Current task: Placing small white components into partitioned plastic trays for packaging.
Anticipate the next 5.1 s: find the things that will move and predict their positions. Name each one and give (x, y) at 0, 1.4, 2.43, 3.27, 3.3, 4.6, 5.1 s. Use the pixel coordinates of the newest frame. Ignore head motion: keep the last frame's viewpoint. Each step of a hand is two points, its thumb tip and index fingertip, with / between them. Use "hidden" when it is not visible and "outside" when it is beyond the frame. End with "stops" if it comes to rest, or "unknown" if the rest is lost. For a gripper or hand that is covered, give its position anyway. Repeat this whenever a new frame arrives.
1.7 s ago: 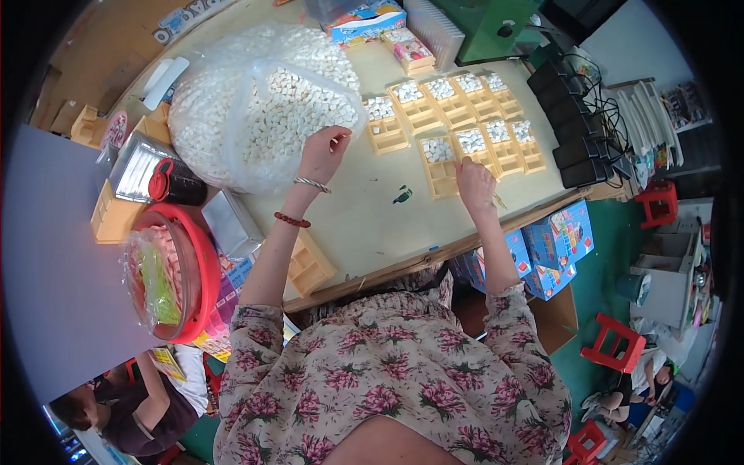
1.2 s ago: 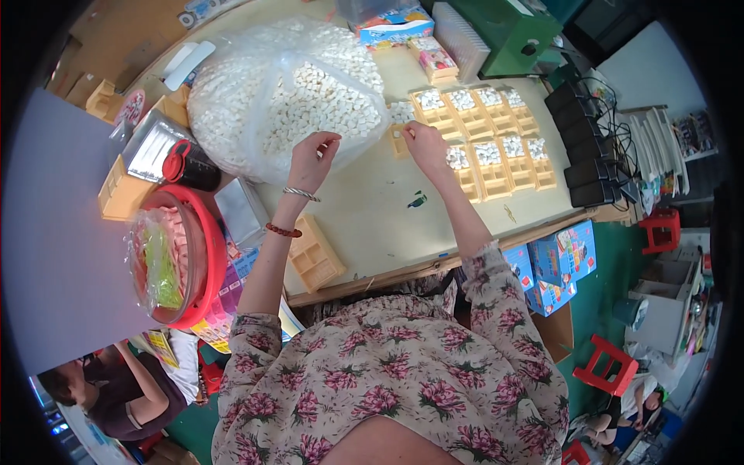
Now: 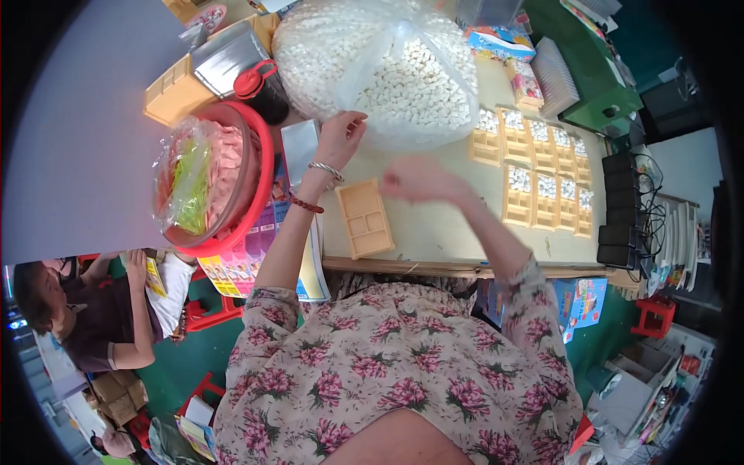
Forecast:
left hand: (364, 124)/(365, 118) (398, 134)/(395, 115) (388, 158)/(386, 153) (384, 159)/(390, 152) (384, 158)/(391, 151) (361, 138)/(368, 129) (387, 125)/(392, 120)
right hand: (380, 187)/(396, 187) (470, 103)/(462, 103) (480, 106)/(476, 102) (449, 137)/(461, 124) (449, 138)/(463, 124) (661, 259)/(662, 255) (392, 238)/(401, 239)

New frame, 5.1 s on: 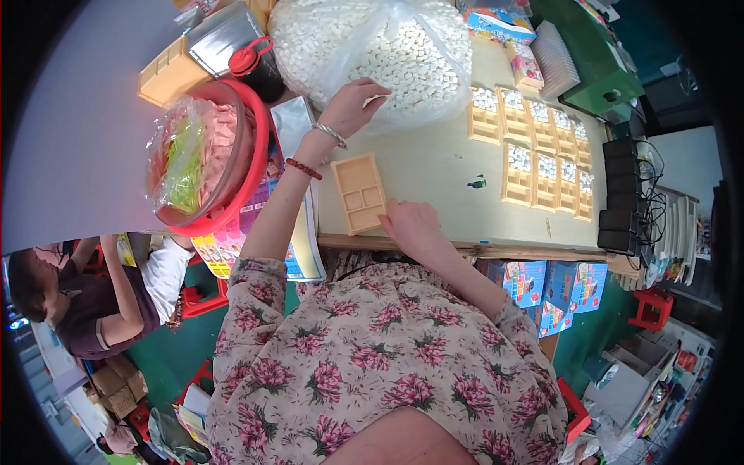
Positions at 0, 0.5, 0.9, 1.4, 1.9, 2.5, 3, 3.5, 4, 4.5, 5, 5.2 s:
beige partitioned plastic tray: (360, 193) (356, 192) (421, 130) (427, 130) (408, 94) (457, 121) (489, 178) stops
beige partitioned plastic tray: hidden hidden (361, 196) (361, 196) (361, 196) (361, 196) (361, 196) (361, 196) (356, 194) (447, 127) (439, 117) (425, 104)
left hand: (383, 100)/(387, 96) (380, 85)/(386, 80) (408, 82)/(388, 68) (415, 104)/(414, 91) (370, 67)/(373, 53) (386, 91)/(388, 86) (413, 106)/(415, 101) (432, 151)/(437, 150) (387, 74)/(392, 66) (438, 79)/(419, 64) (437, 98)/(436, 89) (425, 86)/(422, 77)
right hand: (388, 216)/(397, 217) (388, 211)/(392, 213) (442, 137)/(454, 144) (444, 134)/(451, 143) (431, 111)/(434, 115) (477, 146)/(482, 151) (500, 196)/(502, 204) (394, 209)/(405, 211) (380, 213)/(384, 214) (468, 135)/(482, 142) (458, 115)/(469, 126) (447, 108)/(452, 114)

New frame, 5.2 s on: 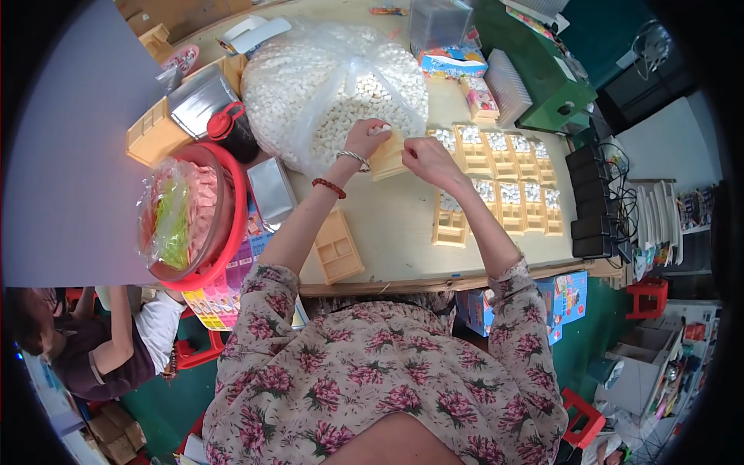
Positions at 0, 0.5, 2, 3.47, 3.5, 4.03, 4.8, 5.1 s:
beige partitioned plastic tray: (387, 155) (376, 149) (411, 196) (419, 210) stops
beige partitioned plastic tray: (337, 248) (337, 248) (337, 248) (338, 243) (341, 240) (391, 168) (401, 171) (388, 158)
left hand: (388, 135)/(385, 127) (358, 105)/(362, 103) (348, 126)/(350, 123) (354, 126)/(358, 120) (355, 126)/(358, 120) (388, 138)/(378, 132) (360, 151)/(365, 126) (354, 134)/(356, 123)
right hand: (408, 155)/(414, 160) (396, 160)/(403, 165) (428, 215)/(433, 223) (365, 254)/(370, 255) (370, 252)/(376, 252) (407, 174)/(418, 181) (420, 178)/(431, 181) (407, 173)/(417, 176)

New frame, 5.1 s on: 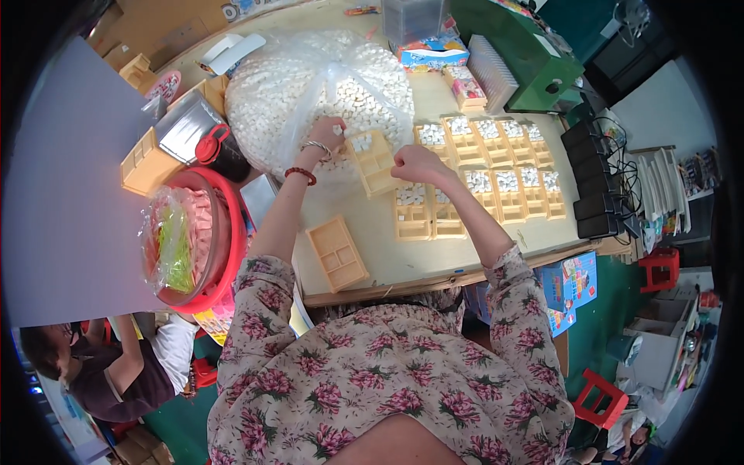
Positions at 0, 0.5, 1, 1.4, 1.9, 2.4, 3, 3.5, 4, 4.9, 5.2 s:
beige partitioned plastic tray: (374, 162) (360, 160) (366, 158) (366, 157) (374, 177) (368, 172) (378, 219) (376, 225) stops
left hand: (342, 139)/(342, 128) (355, 134)/(357, 124) (343, 135)/(338, 126) (352, 152)/(342, 138) (355, 156)/(350, 145) (323, 134)/(322, 128) (376, 228)/(379, 220) (366, 235)/(367, 231) (360, 203)/(360, 201) (340, 150)/(335, 138) (325, 179)/(322, 164)
right hand: (398, 173)/(408, 174) (384, 169)/(392, 170) (385, 165)/(391, 167) (390, 168)/(399, 171) (397, 187)/(405, 192) (393, 186)/(399, 190) (400, 236)/(405, 236) (391, 242)/(398, 245) (406, 211)/(409, 211) (411, 190)/(414, 188) (403, 201)/(407, 200)

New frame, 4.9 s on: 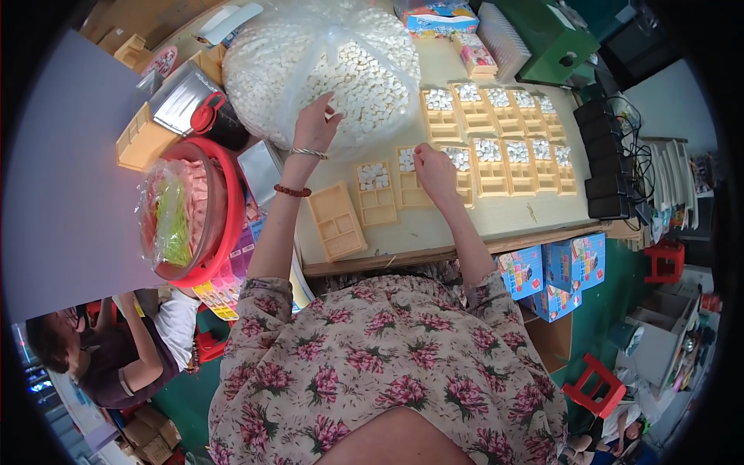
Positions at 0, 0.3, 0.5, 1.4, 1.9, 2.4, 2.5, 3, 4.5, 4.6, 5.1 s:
beige partitioned plastic tray: (337, 221) (337, 221) (337, 221) (361, 161) (369, 130) (367, 120) (370, 120) (374, 118) (546, 157) (557, 165) (546, 156)
left hand: (341, 114)/(336, 103) (325, 144)/(322, 129) (321, 169)/(319, 156) (345, 107)/(338, 98) (380, 108)/(373, 98) (338, 90)/(334, 82) (335, 98)/(332, 90) (330, 166)/(323, 157) (377, 219)/(394, 187) (380, 222)/(393, 189) unknown
right hand: (416, 157)/(419, 155) (408, 168)/(412, 166) (369, 209)/(377, 212) (387, 177)/(396, 181) (398, 135)/(409, 139) (395, 122)/(403, 126) (396, 119)/(404, 124) (404, 125)/(412, 128) (539, 172)/(539, 179) (552, 174)/(552, 180) (547, 160)/(546, 171)

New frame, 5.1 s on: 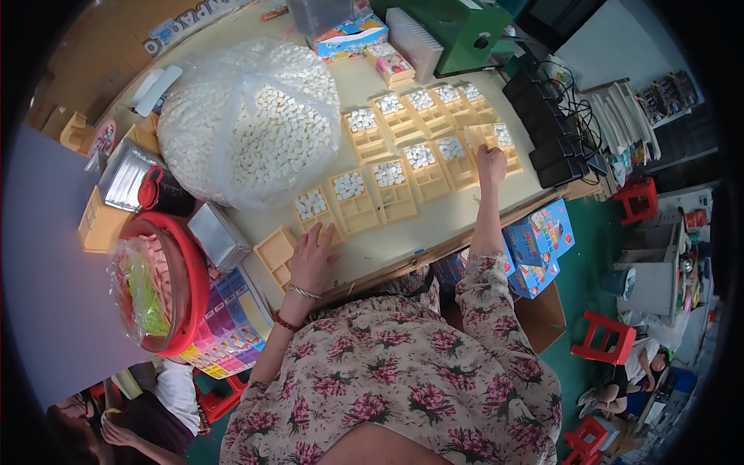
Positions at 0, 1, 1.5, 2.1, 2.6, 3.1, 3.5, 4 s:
beige partitioned plastic tray: (278, 256) (278, 269) (306, 213) (293, 178) (301, 182) (287, 166) (281, 156) (288, 158)
right hand: (485, 146)/(487, 157) (313, 272)/(321, 269) (347, 217)/(356, 221) (324, 176)/(337, 179) (332, 179)/(343, 181) (317, 168)/(328, 170) (313, 156)/(322, 158) (321, 158)/(328, 159)

